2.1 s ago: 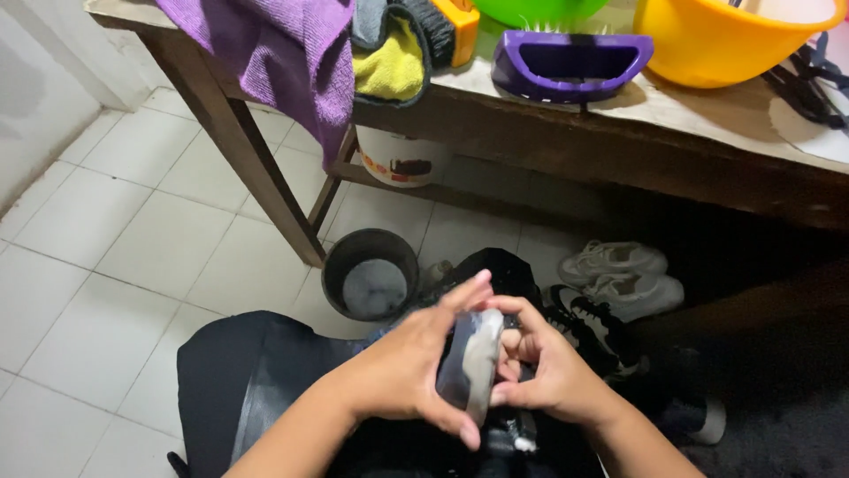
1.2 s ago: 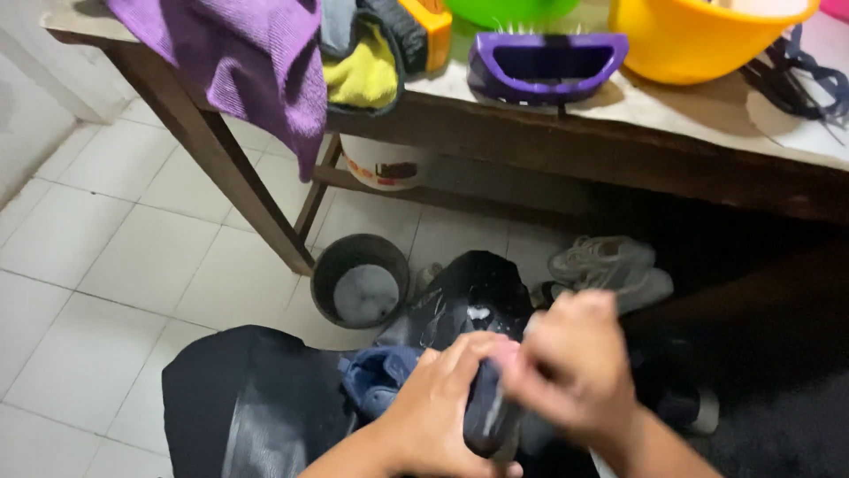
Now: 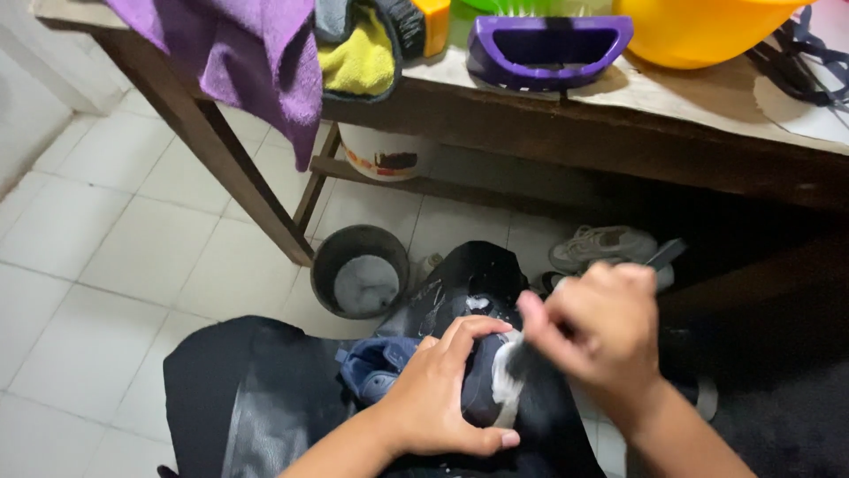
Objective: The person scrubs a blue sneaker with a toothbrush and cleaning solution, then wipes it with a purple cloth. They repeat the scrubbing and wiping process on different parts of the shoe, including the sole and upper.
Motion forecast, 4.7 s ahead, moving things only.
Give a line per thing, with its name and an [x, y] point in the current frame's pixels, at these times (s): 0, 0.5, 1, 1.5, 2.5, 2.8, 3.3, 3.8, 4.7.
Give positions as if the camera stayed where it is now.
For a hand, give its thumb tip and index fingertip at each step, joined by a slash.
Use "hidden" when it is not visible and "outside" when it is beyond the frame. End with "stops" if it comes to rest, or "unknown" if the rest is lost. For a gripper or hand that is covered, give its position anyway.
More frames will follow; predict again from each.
blue sneaker with white sole: [458, 376] [457, 369] [453, 365] [452, 358] [457, 362] [460, 364] [458, 357] [461, 363] [470, 366]
dark gray toothbrush: [597, 303] [562, 339] [546, 346] [559, 320] [598, 274] [606, 273] [563, 338] [550, 366] [566, 326]
left hand: [510, 442]/[505, 329] [506, 432]/[500, 323] [503, 415]/[494, 314] [500, 406]/[489, 309] [505, 405]/[495, 310] [511, 407]/[500, 312] [514, 410]/[501, 315] [513, 410]/[501, 316] [511, 442]/[513, 310]
right hand: [521, 305]/[553, 343] [521, 309]/[547, 346] [513, 306]/[541, 342] [519, 298]/[541, 333] [530, 265]/[553, 296] [531, 265]/[559, 298] [527, 300]/[553, 336] [533, 314]/[555, 354] [525, 304]/[548, 337]

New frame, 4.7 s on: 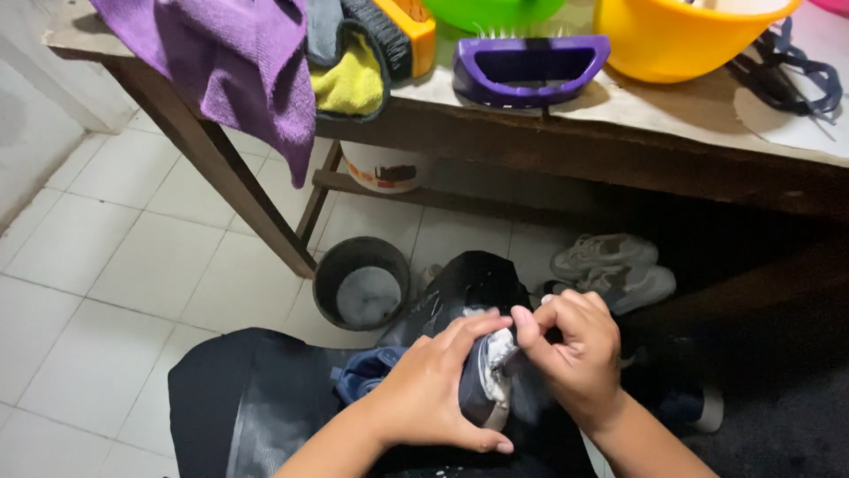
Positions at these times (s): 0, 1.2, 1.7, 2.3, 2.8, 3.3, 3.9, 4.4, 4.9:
blue sneaker with white sole: [462, 378] [256, 268] [259, 280] [433, 347] [429, 376] [435, 375] [395, 309] [364, 295] [364, 300]
dark gray toothbrush: [550, 339] outside stops
purple cloth: [228, 64] [177, 12] outside [430, 317] [433, 326] [524, 285] [439, 350] [405, 338] [480, 348]
left hand: [502, 455]/[504, 323] [308, 329]/[219, 182] [275, 327]/[242, 192] [468, 393]/[402, 260] [488, 405]/[360, 238] [469, 453]/[349, 264] [388, 335]/[397, 275] [365, 294]/[361, 253] [311, 282]/[330, 266]
right hand: [513, 316]/[537, 349] [239, 24]/outside outside [411, 352]/[385, 344] [427, 384]/[407, 337] [519, 332]/[498, 269] [499, 300]/[480, 274] [443, 306]/[415, 253] [534, 299]/[513, 287]

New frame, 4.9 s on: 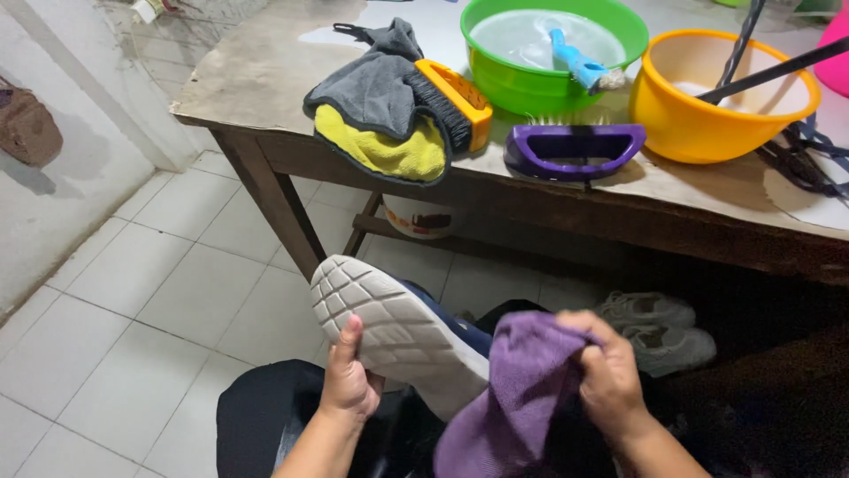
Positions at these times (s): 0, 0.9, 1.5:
blue sneaker with white sole: [405, 339] [327, 334] [376, 331]
purple cloth: [517, 396] [515, 363] [529, 353]
left hand: [359, 318]/[375, 304] [189, 318]/[248, 287] [300, 375]/[369, 301]
right hand: [572, 350]/[550, 337] [550, 350]/[508, 333] [530, 349]/[545, 310]

